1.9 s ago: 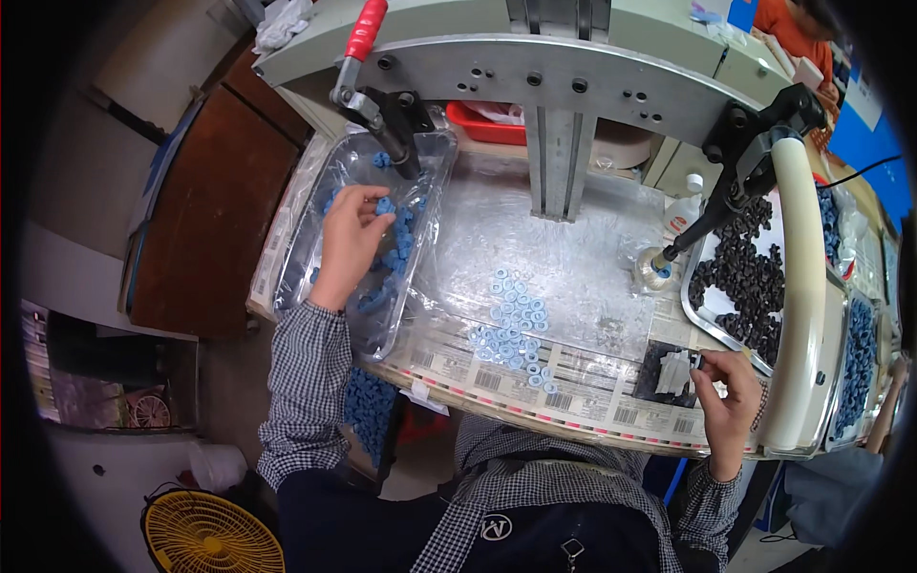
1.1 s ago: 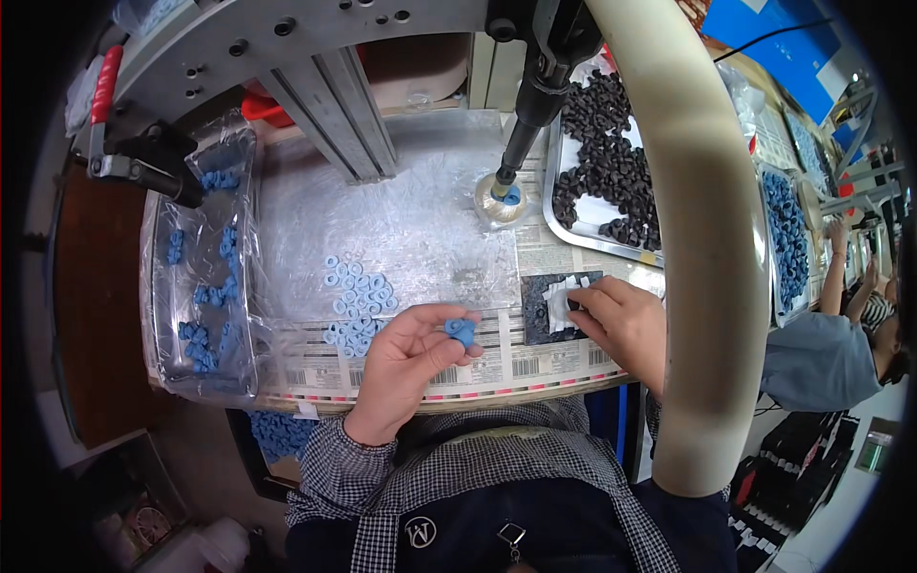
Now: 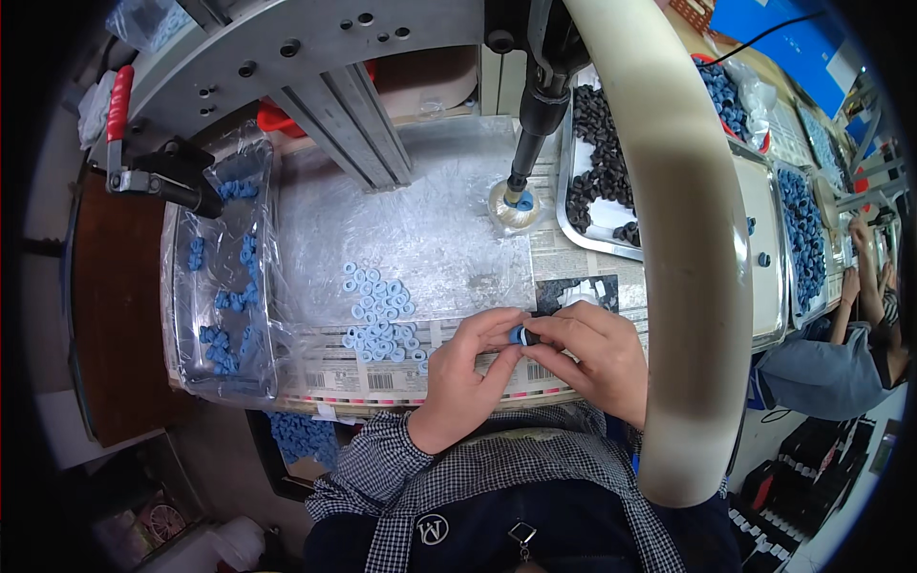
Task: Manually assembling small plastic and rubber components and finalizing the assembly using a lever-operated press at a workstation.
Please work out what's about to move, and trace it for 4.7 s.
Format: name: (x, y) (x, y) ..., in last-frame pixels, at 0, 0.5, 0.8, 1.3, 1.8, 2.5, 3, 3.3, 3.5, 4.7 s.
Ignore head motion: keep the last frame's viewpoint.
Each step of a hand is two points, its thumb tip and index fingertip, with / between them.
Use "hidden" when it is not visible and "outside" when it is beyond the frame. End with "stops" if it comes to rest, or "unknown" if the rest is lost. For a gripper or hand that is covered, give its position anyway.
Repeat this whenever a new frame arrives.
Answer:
cream press lever handle: (689, 208) (689, 208) (689, 208) (689, 208) (689, 208) (689, 208) (725, 254) (698, 192) stops
blue plastic housing: (516, 337) (519, 338) (513, 286) (453, 223) (288, 64) (519, 203) hidden hidden hidden (521, 202)
left hand: (519, 349)/(513, 310) (517, 348)/(520, 314) (504, 304)/(515, 274) unknown
right hand: (536, 351)/(533, 323) (531, 350)/(535, 326) (571, 323)/(577, 291) (532, 209)/(531, 177) (710, 232)/(717, 218) (690, 46)/(692, 5) unknown

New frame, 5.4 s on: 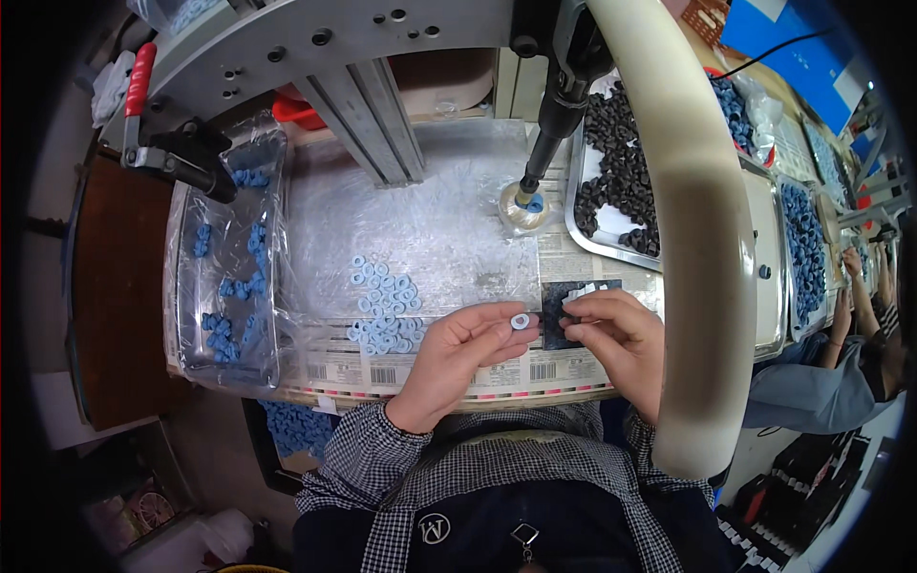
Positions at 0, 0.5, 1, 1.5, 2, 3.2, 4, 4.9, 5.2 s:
cream press lever handle: (701, 201) (701, 201) (701, 201) (701, 201) (701, 201) (701, 201) (701, 201) (591, 199) hidden
blue plastic housing: hidden hidden hidden hidden (267, 222) (514, 327) (523, 323) (663, 301) hidden
small black rubber plug: (567, 321) (539, 331) (541, 338) (582, 310) (616, 302) (591, 317) (540, 325) hidden hidden
light blue ring washer: (520, 322) (532, 331) (535, 339) (573, 309) (609, 301) (584, 317) (533, 325) hidden hidden
left hand: (503, 327)/(521, 306) (525, 340)/(536, 321) (521, 338)/(529, 330) (318, 267)/(324, 246) (267, 233)/(258, 213) (512, 345)/(514, 307) (523, 339)/(522, 298) (630, 316)/(668, 300) unknown
right hand: (575, 331)/(570, 311) (552, 343)/(548, 327) (550, 355)/(543, 327) (577, 325)/(580, 297) (612, 316)/(618, 291) (588, 338)/(594, 306) (540, 343)/(543, 315) (641, 246)/(648, 214) unknown

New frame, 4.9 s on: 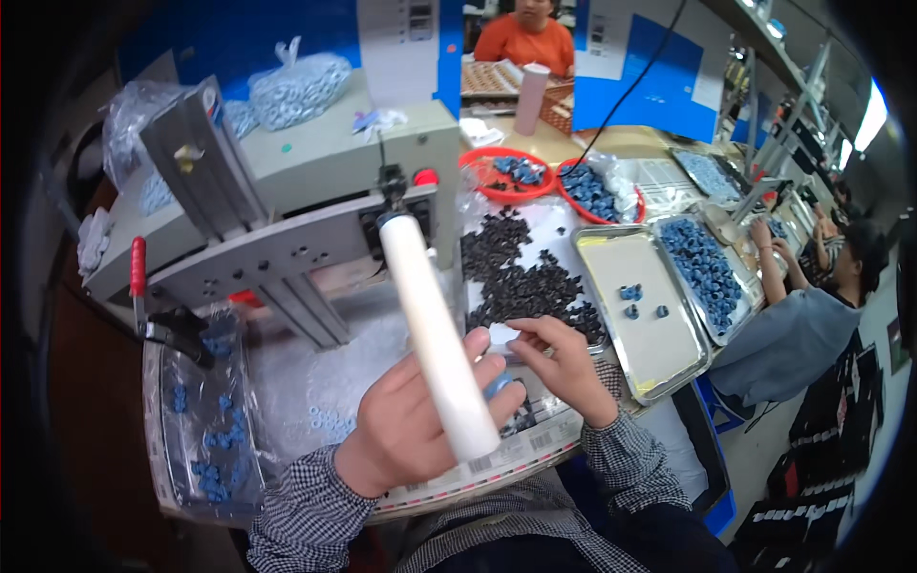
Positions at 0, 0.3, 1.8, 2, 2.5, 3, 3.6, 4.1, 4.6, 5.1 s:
cream press lever handle: (434, 337) (278, 50) hidden (364, 88) (419, 316) (539, 302) stops
blue plastic housing: (497, 384) (559, 224) (423, 342) stops
light blue ring washer: hidden hidden hidden hidden hidden hidden hidden (422, 428) (448, 432) (450, 431)
left hand: (485, 401)/(499, 382) (491, 259)/(539, 179) (424, 356)/(415, 331) (430, 357)/(418, 327) (427, 348)/(410, 312) (363, 408)/(353, 383) (403, 486)/(400, 478) (412, 433)/(417, 421) (442, 433)/(446, 418) (441, 432)/(442, 424)
right hand: (513, 346)/(509, 321) (650, 139)/(682, 107) (447, 187)/(439, 142) (351, 57)/(381, 42) (440, 539)/(407, 468) (518, 328)/(517, 320) (525, 318)/(516, 304) (525, 354)/(519, 337) (465, 437)/(454, 421) (462, 443)/(450, 420)

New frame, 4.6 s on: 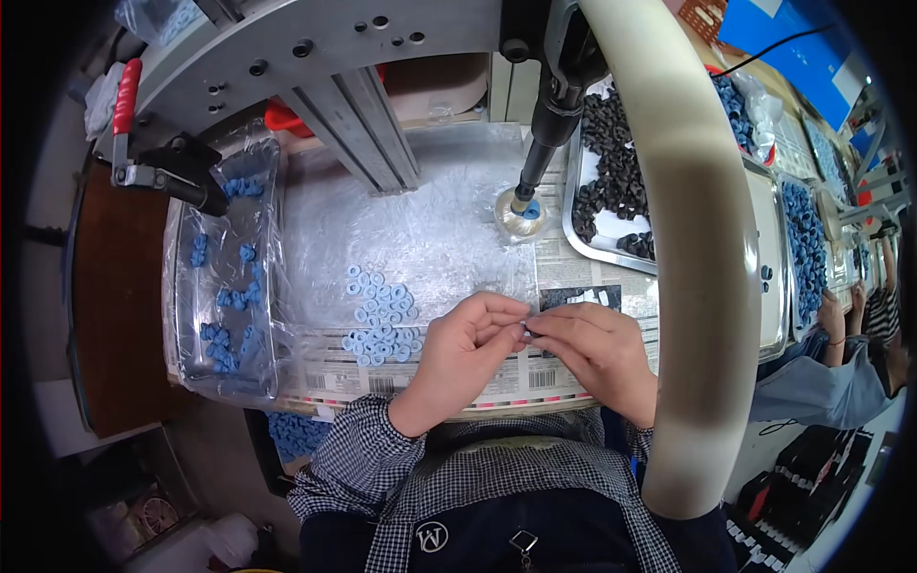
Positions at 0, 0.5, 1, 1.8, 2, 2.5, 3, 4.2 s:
blue plastic housing: hidden hidden hidden (246, 269) (360, 318) (510, 326) (524, 335) (525, 341)
small black rubber plug: (532, 332) (534, 332) (576, 306) (604, 311) (593, 318) (587, 319) (538, 333) (536, 339)
light blue ring washer: (524, 331) (529, 332) (567, 307) (597, 310) (586, 318) (580, 319) (531, 333) (530, 341)
left hand: (514, 330)/(525, 311) (517, 330)/(520, 319) (391, 300)/(399, 278) (231, 278)/(233, 243) (353, 330)/(358, 295) (507, 341)/(507, 304) (523, 348)/(521, 299) (519, 350)/(528, 302)
right hand: (543, 344)/(539, 322) (539, 352)/(536, 320) (578, 321)/(576, 296) (605, 324)/(609, 302) (595, 331)/(599, 311) (585, 337)/(592, 311) (539, 350)/(540, 320) (537, 358)/(537, 327)

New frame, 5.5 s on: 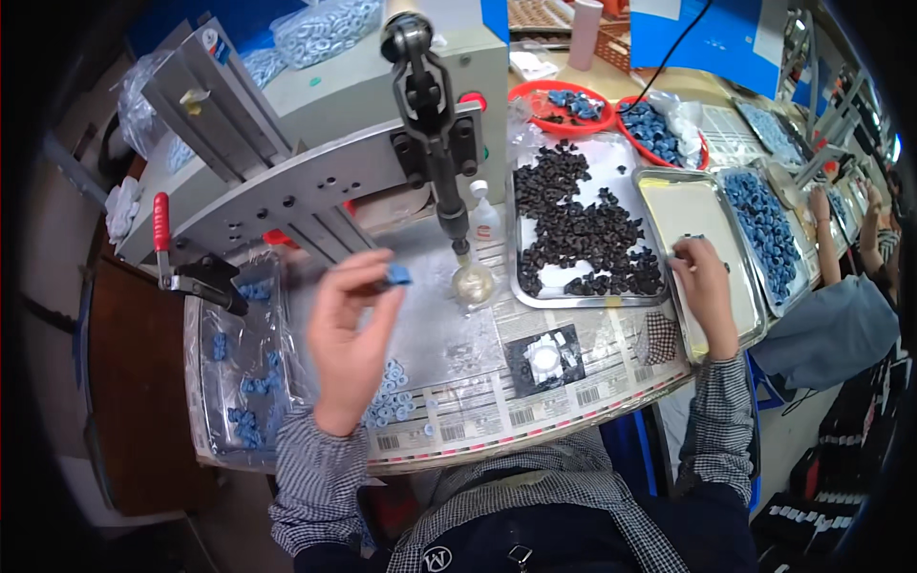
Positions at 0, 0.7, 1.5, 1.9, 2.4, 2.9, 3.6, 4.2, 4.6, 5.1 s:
blue plastic housing: (397, 274) (472, 282) stops
left hand: (397, 295)/(381, 267) (471, 297)/(469, 267) (457, 307)/(444, 268) (392, 354)/(384, 326) (430, 418)/(438, 399) (433, 419)/(438, 397) (477, 387)/(487, 366) (489, 393)/(486, 363) (478, 388)/(482, 378) (434, 402)/(437, 388)
right hand: (674, 263)/(679, 248) (503, 94)/(507, 62) (522, 347)/(511, 277) (576, 262)/(579, 255) (583, 255)/(582, 248) (572, 312)/(567, 290) (518, 385)/(512, 363) (516, 396)/(501, 382) (495, 399)/(485, 372) (504, 390)/(491, 367)

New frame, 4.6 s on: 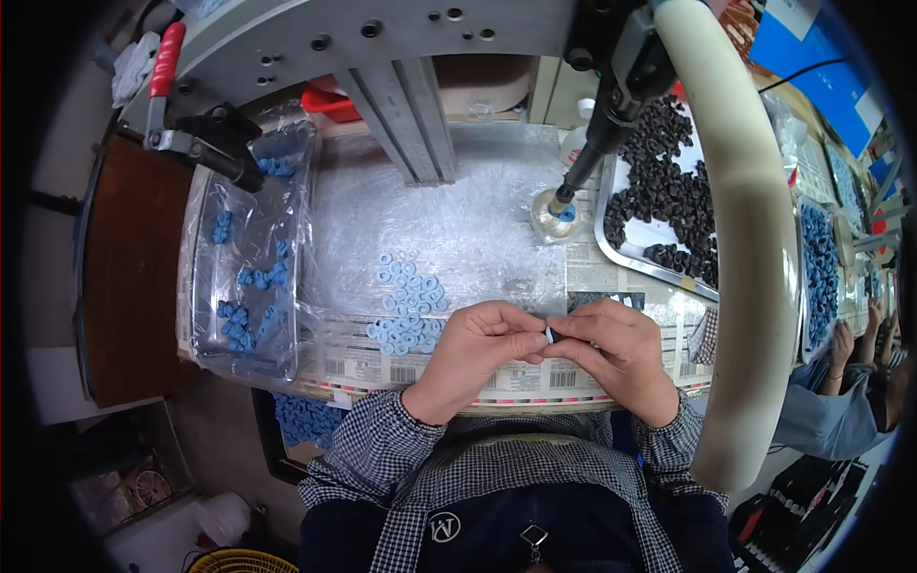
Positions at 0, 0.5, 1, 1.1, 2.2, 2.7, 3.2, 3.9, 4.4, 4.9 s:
blue plastic housing: (566, 213) (566, 213) (566, 213) (566, 213) (566, 213) (566, 213) (566, 213) (566, 213) (570, 209) (762, 274)
blue plastic housing: hidden (234, 282) (239, 268) (258, 264) (531, 332) (555, 334) (554, 337) (557, 264) hidden (511, 213)
small black rubber plug: (555, 334) (566, 332) (638, 305) (642, 306) (619, 325) (570, 339) (566, 341) hidden hidden hidden
light blue ring washer: (549, 334) (559, 333) (631, 306) (635, 307) (614, 323) (563, 339) (559, 340) hidden hidden hidden
left hand: (535, 339)/(541, 327) (486, 345)/(493, 329) (249, 268)/(237, 254) (276, 264)/(263, 248) (524, 347)/(529, 318) (550, 349)/(552, 310) (549, 352)/(553, 312) (537, 285)/(548, 252) unknown
right hand: (552, 357)/(552, 324) (568, 351)/(565, 322) (646, 321)/(647, 296) (649, 320)/(652, 297) (622, 337)/(627, 318) (571, 354)/(573, 327) (566, 355)/(570, 328) (622, 322)/(635, 285) (564, 225)/(569, 197) (760, 280)/(765, 266)

